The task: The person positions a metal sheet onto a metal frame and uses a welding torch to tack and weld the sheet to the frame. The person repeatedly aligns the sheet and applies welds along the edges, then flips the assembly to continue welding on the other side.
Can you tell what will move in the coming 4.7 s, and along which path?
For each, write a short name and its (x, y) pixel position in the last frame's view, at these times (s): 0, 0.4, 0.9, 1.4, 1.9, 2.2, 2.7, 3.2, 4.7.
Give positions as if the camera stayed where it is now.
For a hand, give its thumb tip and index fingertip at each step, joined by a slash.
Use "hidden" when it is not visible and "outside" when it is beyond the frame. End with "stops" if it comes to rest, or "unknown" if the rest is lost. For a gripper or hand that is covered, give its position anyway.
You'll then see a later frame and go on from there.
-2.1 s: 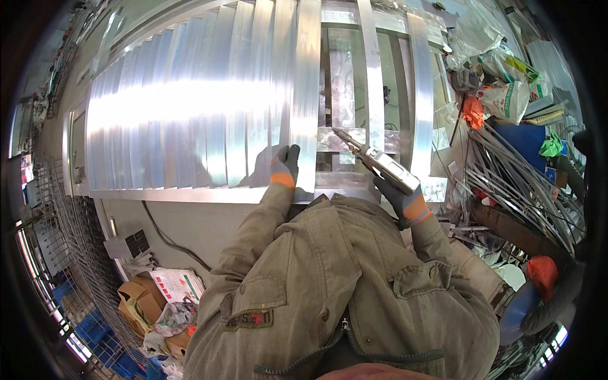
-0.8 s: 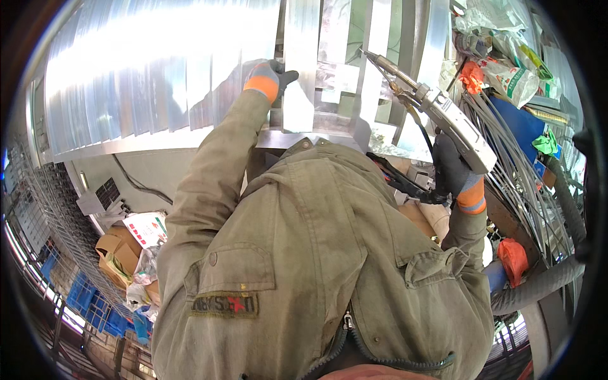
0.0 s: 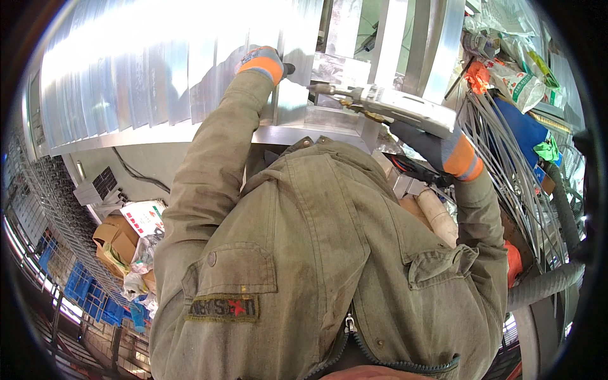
handheld welding torch: (399, 104) (348, 111) (338, 113) (339, 114) (339, 115) (342, 116) (349, 118) (384, 130) (407, 119)
long aluminium slat: (300, 38) (301, 42) (300, 44) (300, 45) (300, 47) (300, 47) (300, 45) (299, 44) (290, 45)
left hand: (290, 68)/(273, 66) (290, 69)/(273, 64) (289, 69)/(273, 64) (292, 68)/(272, 65) (290, 71)/(272, 68) (289, 67)/(271, 67) (288, 67)/(269, 67) (288, 67)/(269, 64) (281, 68)/(263, 76)
right hand: (399, 135)/(391, 113) (352, 133)/(342, 118) (348, 135)/(338, 120) (348, 135)/(339, 122) (366, 126)/(365, 114) (363, 126)/(359, 117) (360, 136)/(352, 125) (384, 153)/(380, 133) (416, 140)/(402, 126)

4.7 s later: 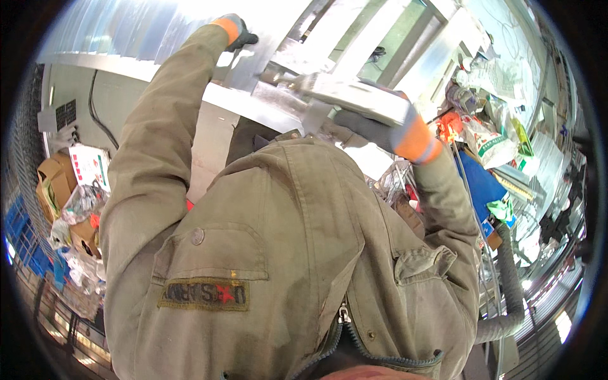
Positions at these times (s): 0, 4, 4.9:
handheld welding torch: (347, 97) hidden (451, 90)
long aluminium slat: (272, 24) (264, 33) outside
left hand: (254, 41)/(236, 44) (253, 38)/(236, 36) (228, 96)/(216, 82)

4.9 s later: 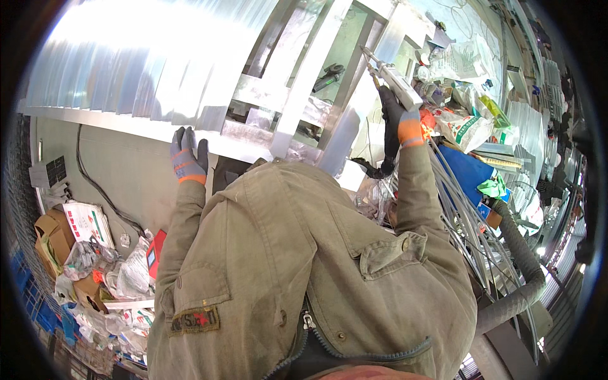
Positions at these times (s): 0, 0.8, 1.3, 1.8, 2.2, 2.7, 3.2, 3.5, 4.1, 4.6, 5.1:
handheld welding torch: (397, 84) (346, 62) (344, 62) (340, 62) (346, 61) stops
left hand: (201, 139)/(189, 128) (205, 143)/(191, 130) (206, 143)/(191, 130) (207, 141)/(191, 129) (206, 141)/(192, 128) (165, 168)/(158, 161) (144, 215)/(145, 216) (132, 215)/(134, 217) (78, 170)/(78, 174) unknown
right hand: (381, 90)/(384, 89) (331, 70)/(340, 72) (341, 83)/(356, 74) (346, 97)/(358, 90) (349, 101)/(370, 91) (258, 115)/(274, 98) (120, 169)/(119, 151) (91, 173)/(89, 163) (47, 144)/(49, 137) (37, 111)/(39, 103) (33, 118)/(37, 109)

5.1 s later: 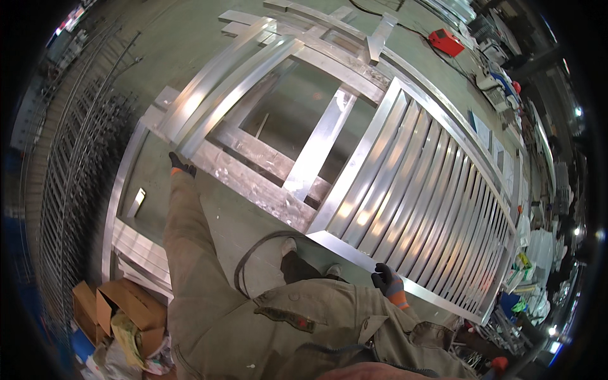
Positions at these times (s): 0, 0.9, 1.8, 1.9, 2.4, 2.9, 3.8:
long aluminium slat: (237, 93) (252, 95) (327, 115) (371, 136) (482, 246) (489, 283) (500, 286)
long aluminium slat: (235, 90) (249, 92) (336, 115) (385, 141) (491, 259) (496, 286) (501, 277)
left hand: (168, 152)/(178, 158) (219, 166)/(200, 163) (308, 189)/(303, 179) (350, 216)/(346, 204) (449, 297)/(445, 290) (463, 301)/(456, 299) (471, 295)/(472, 288)
right hand: (374, 275)/(378, 266) (357, 262)/(363, 253) (380, 279)/(388, 266) (388, 279)/(397, 263) (427, 303)/(443, 292) (450, 319)/(462, 318) (471, 323)/(478, 316)

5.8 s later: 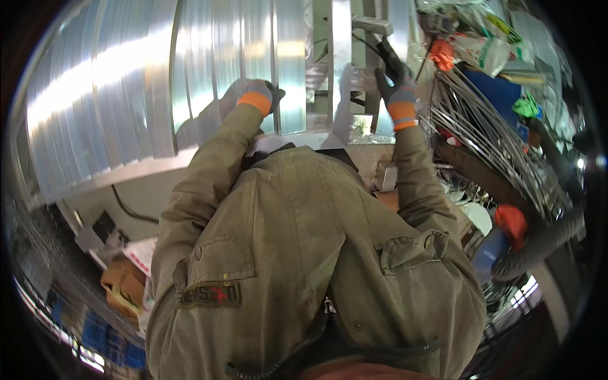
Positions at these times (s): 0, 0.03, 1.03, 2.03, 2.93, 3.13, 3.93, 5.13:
handheld welding torch: (371, 26) (370, 25) (398, 33) (346, 110) (336, 109) (334, 108) (340, 106) (346, 103)
long aluminium slat: (292, 46) (291, 47) (290, 64) (290, 74) stops
right hand: (370, 72)/(386, 60) (379, 66)/(393, 54) (393, 50)/(394, 42) (359, 123)/(351, 115) (349, 120)/(341, 113) (354, 113)/(344, 107) (363, 116)/(350, 106) (364, 111)/(361, 106)

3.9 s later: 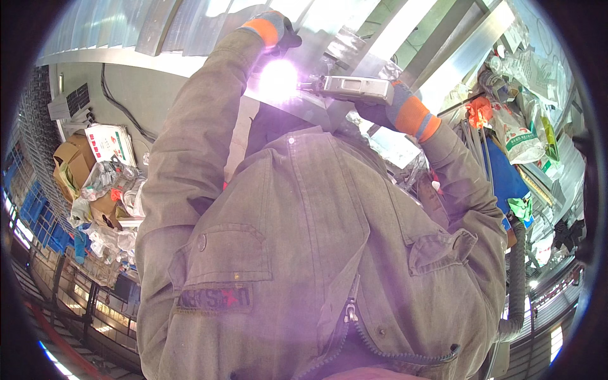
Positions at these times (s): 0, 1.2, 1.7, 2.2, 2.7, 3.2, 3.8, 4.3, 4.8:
handheld welding torch: (353, 88) (361, 89) (405, 114) (420, 137) (431, 148) (455, 154) (463, 169) (458, 195) (452, 166)
long aluminium slat: (321, 25) (321, 23) outside stops
long aluminium slat: (158, 23) (158, 23) (158, 23) outside outside outside outside outside outside
long aluminium slat: (465, 57) (465, 57) (465, 57) (465, 57) (465, 57) (465, 57) (465, 57) (425, 84) (391, 13)
left hand: (296, 41)/(283, 42) (300, 41)/(287, 45) outside outside (304, 30)/(291, 26) (240, 6)/(236, 10) outside (414, 89)/(401, 75) (345, 26)/(333, 16)
right hand: (370, 112)/(363, 95) (375, 108)/(375, 101) (403, 134)/(402, 115) (405, 152)/(414, 134) (415, 160)/(423, 146) (437, 162)/(445, 148) (446, 169)/(452, 162) (438, 190)/(447, 187) (434, 166)/(441, 160)

